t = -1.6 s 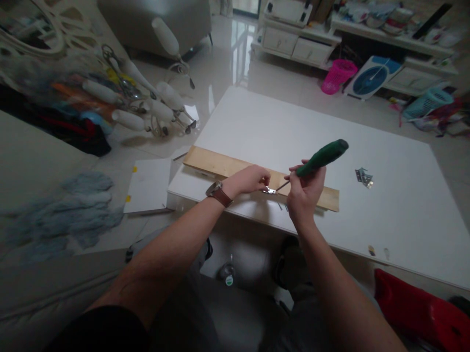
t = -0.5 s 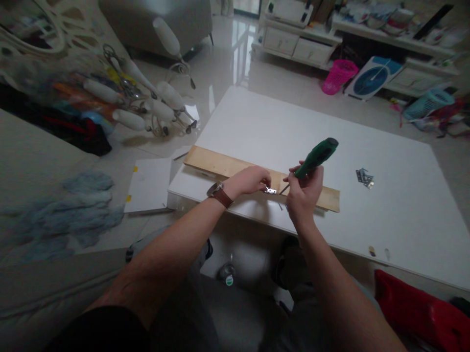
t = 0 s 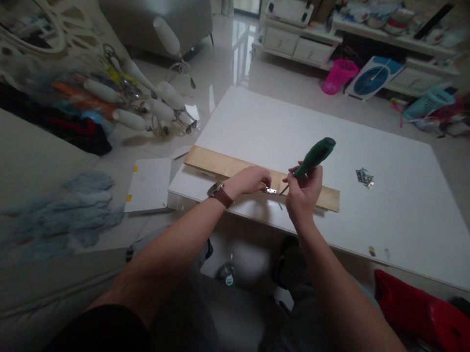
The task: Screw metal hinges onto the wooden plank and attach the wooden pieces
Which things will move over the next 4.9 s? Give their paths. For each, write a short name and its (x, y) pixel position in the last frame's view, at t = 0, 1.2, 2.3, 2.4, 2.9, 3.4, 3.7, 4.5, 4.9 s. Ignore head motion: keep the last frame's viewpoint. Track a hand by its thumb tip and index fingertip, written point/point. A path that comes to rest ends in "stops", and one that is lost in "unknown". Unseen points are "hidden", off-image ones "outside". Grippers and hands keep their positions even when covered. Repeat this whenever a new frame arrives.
green-handled screwdriver: (305, 168) (303, 168) (285, 175) (287, 174) (300, 179) (294, 211) (291, 220) (287, 214) (311, 194)
metal hinge: (271, 191) (271, 191) (271, 191) (271, 191) (270, 190) (269, 190) (268, 189) (274, 178) (284, 184)
left hand: (263, 186)/(268, 191) (266, 187)/(265, 188) (273, 177)/(272, 177) (275, 176)/(272, 177) (282, 188)/(286, 181) (265, 194)/(271, 189) (264, 191)/(268, 193) (271, 179)/(271, 182) (284, 185)/(284, 182)
right hand: (289, 174)/(298, 169) (288, 175)/(297, 169) (273, 174)/(278, 182) (273, 174)/(276, 179) (281, 185)/(283, 184) (293, 215)/(289, 214) (293, 220)/(286, 217) (290, 213)/(285, 213) (297, 192)/(297, 193)

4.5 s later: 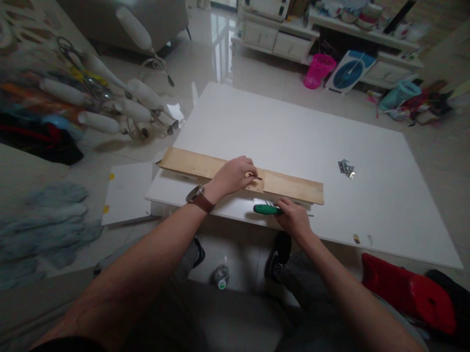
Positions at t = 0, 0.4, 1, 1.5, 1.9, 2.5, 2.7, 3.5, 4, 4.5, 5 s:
green-handled screwdriver: (275, 211) (294, 190) (295, 181) (298, 175) (291, 175) (285, 175) (284, 175) (287, 175) (283, 175) (282, 174) (281, 179)
metal hinge: (254, 177) (265, 182) (270, 183) (276, 174) (272, 180) (265, 179) (265, 178) (266, 177) (262, 175) (259, 171) (257, 169)
left hand: (255, 177)/(256, 180) (268, 182)/(268, 179) (269, 179)/(270, 176) (272, 176)/(268, 177) (270, 175)/(267, 176) (270, 176)/(266, 177) (268, 176)/(265, 176) (267, 173)/(264, 175) (267, 170)/(262, 173) (265, 167)/(259, 170) (261, 164)/(257, 165)
right hand: (278, 210)/(273, 210) (281, 189)/(281, 190) (276, 185)/(278, 181) (280, 177)/(283, 181) (276, 178)/(277, 182) (266, 179)/(270, 182) (263, 178)/(269, 182) (270, 178)/(274, 179) (276, 175)/(275, 174) (277, 172)/(277, 171) (275, 175)/(279, 175)

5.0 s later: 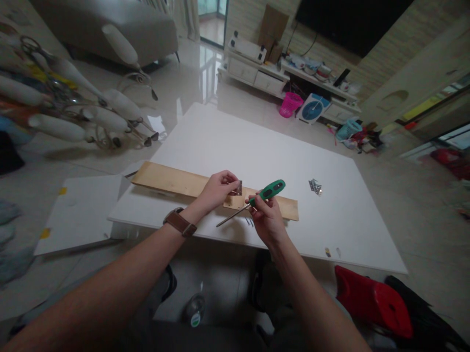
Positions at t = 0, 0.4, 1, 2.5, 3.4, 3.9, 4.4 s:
green-handled screwdriver: (259, 198) (259, 197) (259, 198) (256, 201) (266, 203) (266, 204) (270, 203)
metal hinge: (237, 188) (237, 188) (237, 187) (235, 189) (246, 197) (248, 197) (254, 197)
left hand: (242, 183)/(237, 183) (242, 183)/(237, 181) (243, 182)/(237, 182) (242, 185)/(237, 187) (249, 191)/(246, 194) (247, 192)/(244, 193) (241, 190)/(240, 188)

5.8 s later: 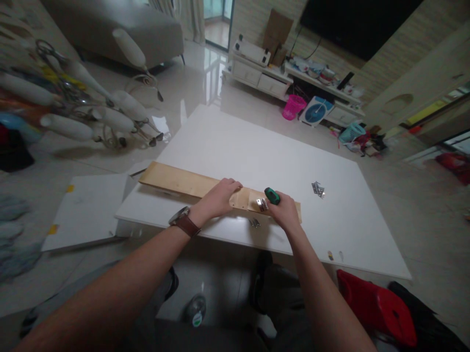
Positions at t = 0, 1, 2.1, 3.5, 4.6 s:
green-handled screwdriver: (274, 198) (274, 195) (268, 200) (267, 207) (265, 205)
small square wooden piece: (240, 198) (246, 187) (245, 192) stops
left hand: (230, 203)/(242, 193) (239, 199)/(244, 183) (253, 206)/(246, 186) (251, 209)/(246, 186) (248, 208)/(245, 186)
right hand: (267, 201)/(268, 203) (259, 197)/(260, 195) (260, 203)/(266, 193) (254, 205)/(257, 210) (255, 207)/(258, 211)

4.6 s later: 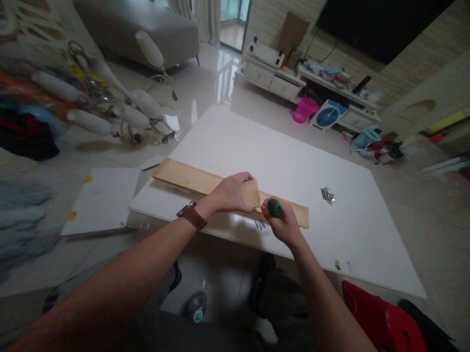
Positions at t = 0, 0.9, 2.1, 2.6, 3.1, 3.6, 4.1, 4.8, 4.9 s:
green-handled screwdriver: (272, 207) (276, 205) (278, 207) (277, 207) (278, 208) (276, 207) (279, 206) (281, 204) (281, 203)
left hand: (255, 210)/(254, 187) (258, 208)/(253, 187) (261, 208)/(254, 187) (259, 206)/(256, 181) (259, 208)/(257, 179) (258, 206)/(257, 177) (259, 203)/(253, 183) (256, 198)/(261, 193) (254, 201)/(258, 193)
right hand: (262, 209)/(264, 213) (262, 203)/(264, 208) (266, 201)/(266, 205) (265, 201)/(265, 205) (265, 202)/(266, 206) (264, 202)/(266, 206) (266, 201)/(266, 193) (265, 195)/(268, 199) (265, 195)/(267, 198)

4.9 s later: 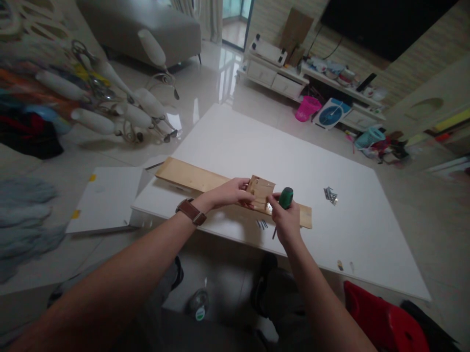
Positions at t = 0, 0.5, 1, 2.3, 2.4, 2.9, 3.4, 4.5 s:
green-handled screwdriver: (284, 203) (284, 205) (290, 205) (284, 204) (284, 204) (289, 204) (295, 205) (300, 206)
small square wooden piece: (259, 193) (241, 166) hidden hidden hidden hidden (212, 183) (212, 183)
left hand: (257, 201)/(261, 193) (241, 174)/(239, 170) (221, 178)/(229, 179) (232, 185)/(235, 182) (233, 184)/(235, 182) (233, 184)/(235, 182) (243, 194)/(245, 193) (256, 218)/(252, 220)
right hand: (268, 195)/(270, 198) (269, 195)/(270, 197) (275, 195)/(278, 195) (270, 194)/(274, 200) (270, 193)/(274, 199) (277, 192)/(281, 198) (286, 192)/(289, 197) (292, 193)/(298, 201)

